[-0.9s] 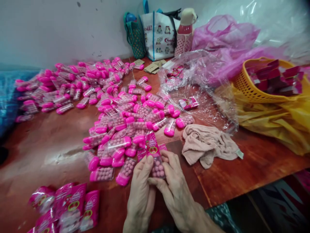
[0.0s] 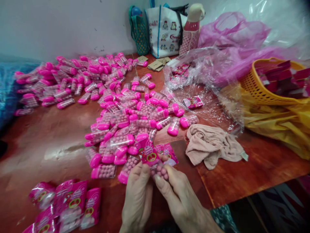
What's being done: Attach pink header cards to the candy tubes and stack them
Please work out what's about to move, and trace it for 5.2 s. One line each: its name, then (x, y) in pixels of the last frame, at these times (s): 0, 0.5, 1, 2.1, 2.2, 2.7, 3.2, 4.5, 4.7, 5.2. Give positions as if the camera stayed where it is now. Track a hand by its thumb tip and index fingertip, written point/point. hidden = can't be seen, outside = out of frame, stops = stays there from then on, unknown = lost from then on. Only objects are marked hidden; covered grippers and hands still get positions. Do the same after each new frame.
candy tube with pink printed sleeve: (153, 161) (152, 164) (145, 167) (165, 157) (165, 158) (177, 162) (182, 165) (177, 168) (176, 170) (172, 169)
left hand: (151, 161)/(156, 159) (154, 162)/(156, 165) (145, 163)/(149, 159) (164, 169)/(162, 167) (162, 168)/(162, 167) (171, 172)/(171, 172) (178, 175)/(177, 177) (171, 172)/(174, 168) (166, 171)/(170, 166) (162, 169)/(167, 166)
right hand: (158, 186)/(159, 166) (159, 184)/(154, 175) (153, 188)/(150, 175) (166, 160)/(166, 163) (165, 162)/(164, 161) (165, 161)/(163, 171) unknown

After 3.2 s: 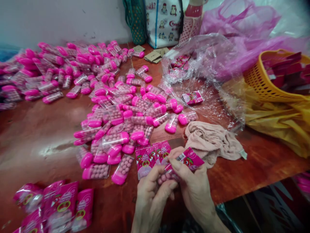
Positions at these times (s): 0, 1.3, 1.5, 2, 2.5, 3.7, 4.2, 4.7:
candy tube with pink printed sleeve: (180, 166) (174, 170) (173, 172) (169, 171) (156, 163) (149, 163) (143, 162) (146, 164)
left hand: (175, 177)/(175, 179) (167, 174)/(172, 169) (162, 173)/(167, 167) (159, 171)/(163, 167) (144, 169)/(149, 167) (151, 166)/(152, 161) (145, 164)/(147, 161) unknown

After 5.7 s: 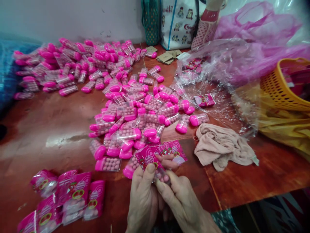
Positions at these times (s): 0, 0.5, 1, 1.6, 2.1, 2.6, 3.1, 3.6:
candy tube with pink printed sleeve: (153, 166) (155, 165) (154, 157) (172, 156) (183, 161) (180, 160) (178, 158) (178, 161)
left hand: (155, 163)/(163, 160) (156, 163)/(165, 163) (160, 165)/(165, 167) (169, 168)/(170, 169) (178, 173)/(181, 172) (178, 169)/(173, 160) (174, 163)/(171, 163) (172, 168)/(170, 165)
right hand: (157, 180)/(155, 187) (155, 184)/(154, 192) (175, 165)/(175, 166) (168, 164)/(166, 166) (173, 155)/(174, 172) (177, 154)/(170, 157) (175, 156)/(169, 161) (182, 152)/(178, 143)

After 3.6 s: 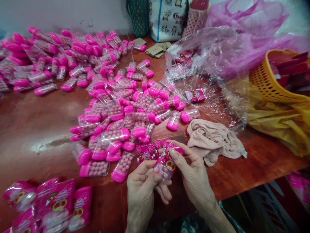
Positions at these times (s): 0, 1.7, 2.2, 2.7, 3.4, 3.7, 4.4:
candy tube with pink printed sleeve: (167, 162) (44, 209) hidden hidden hidden hidden hidden
bunch of sleeved candy tubes: (49, 206) (35, 212) outside hidden hidden hidden hidden
pale pink cloth: (214, 140) (214, 140) (214, 140) (214, 140) (209, 141) (209, 145) (211, 155)
pink printed label sleeve: hidden (147, 162) (147, 162) (147, 162) (147, 162) (147, 162) (145, 155)
left hand: (161, 169)/(160, 166) (21, 202)/(25, 185) unknown
right hand: (171, 151)/(169, 142) outside/(44, 200) outside (175, 174)/(174, 152) (220, 139)/(212, 134) (224, 144)/(215, 135) (182, 158)/(184, 148)

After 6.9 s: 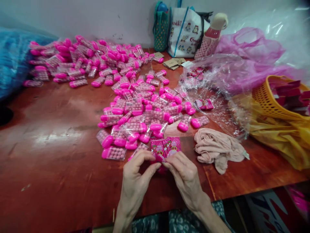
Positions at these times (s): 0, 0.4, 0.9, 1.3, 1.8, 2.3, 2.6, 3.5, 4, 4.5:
pink printed label sleeve: (160, 161) (157, 162) (133, 169) (125, 158) (126, 155) (135, 156) (134, 152) (141, 144) (144, 146) (138, 143)
clear candy tube with pink cap: (156, 124) (156, 124) (156, 124) (152, 124) (155, 148) (153, 167) (153, 164) (157, 161) (158, 157) (154, 156)
left hand: (159, 163)/(157, 160) (153, 161)/(152, 163) (128, 165)/(122, 165) (113, 156)/(111, 153) (113, 154)/(109, 151) (128, 153)/(120, 148) (130, 154)/(123, 139) (148, 151)/(149, 147) (154, 152)/(152, 146) (146, 147)/(145, 144)
right hand: (167, 162)/(162, 168) (161, 169)/(159, 158) (161, 154)/(156, 158) (158, 128)/(148, 124) (153, 148)/(150, 144) (150, 157)/(145, 167) (149, 159)/(145, 163) (156, 162)/(156, 139) (154, 159)/(160, 131) (154, 166)/(153, 163)

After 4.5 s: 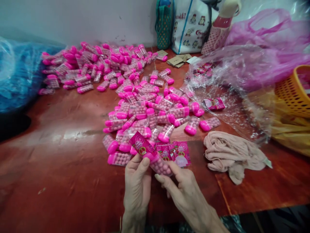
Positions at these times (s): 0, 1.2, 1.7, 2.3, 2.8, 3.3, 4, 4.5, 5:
pink printed label sleeve: (143, 147) (144, 146) (146, 142) (155, 139) (170, 149) (182, 149) (188, 156) (193, 156) (188, 150)
clear candy tube with pink cap: (159, 164) (157, 163) (157, 161) (160, 157) (170, 161) (176, 167) (177, 173) (181, 174) (178, 169)
left hand: (151, 155)/(149, 151) (148, 157)/(154, 155) (148, 155)/(157, 152) (161, 160)/(161, 155) (170, 165)/(171, 156) (180, 174)/(179, 169) (181, 178)/(179, 172) (185, 177)/(182, 171) (182, 172)/(179, 167)
right hand: (159, 176)/(159, 171) (159, 173)/(156, 177) (158, 170)/(161, 184) (159, 167)/(160, 179) (172, 163)/(176, 155) (173, 164)/(172, 165) (175, 164)/(174, 170) (183, 155)/(182, 163) (179, 161)/(177, 162)

